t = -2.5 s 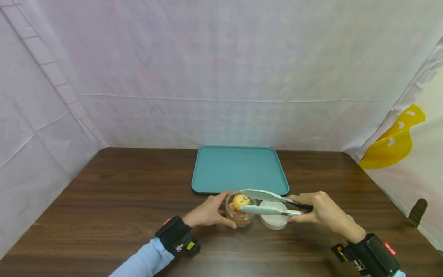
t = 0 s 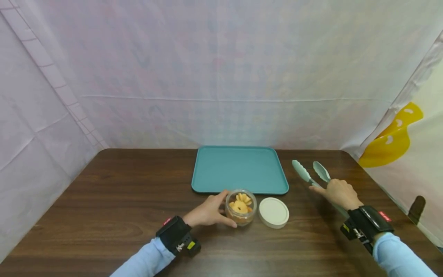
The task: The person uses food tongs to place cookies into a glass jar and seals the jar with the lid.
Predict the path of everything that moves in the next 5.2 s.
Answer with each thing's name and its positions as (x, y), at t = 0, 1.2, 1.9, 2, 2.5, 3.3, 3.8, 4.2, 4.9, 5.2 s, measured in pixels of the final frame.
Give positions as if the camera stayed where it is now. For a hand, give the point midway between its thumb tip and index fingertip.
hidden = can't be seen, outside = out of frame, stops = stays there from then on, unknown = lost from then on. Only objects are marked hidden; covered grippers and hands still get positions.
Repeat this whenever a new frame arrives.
white round jar lid: (273, 212) (273, 212) (273, 212) (273, 212) (272, 212) (246, 199) (241, 201) stops
right hand: (317, 192) (309, 200) (284, 190) (275, 199) (260, 214) (238, 200) (232, 203) (232, 203) (232, 201) (232, 199)

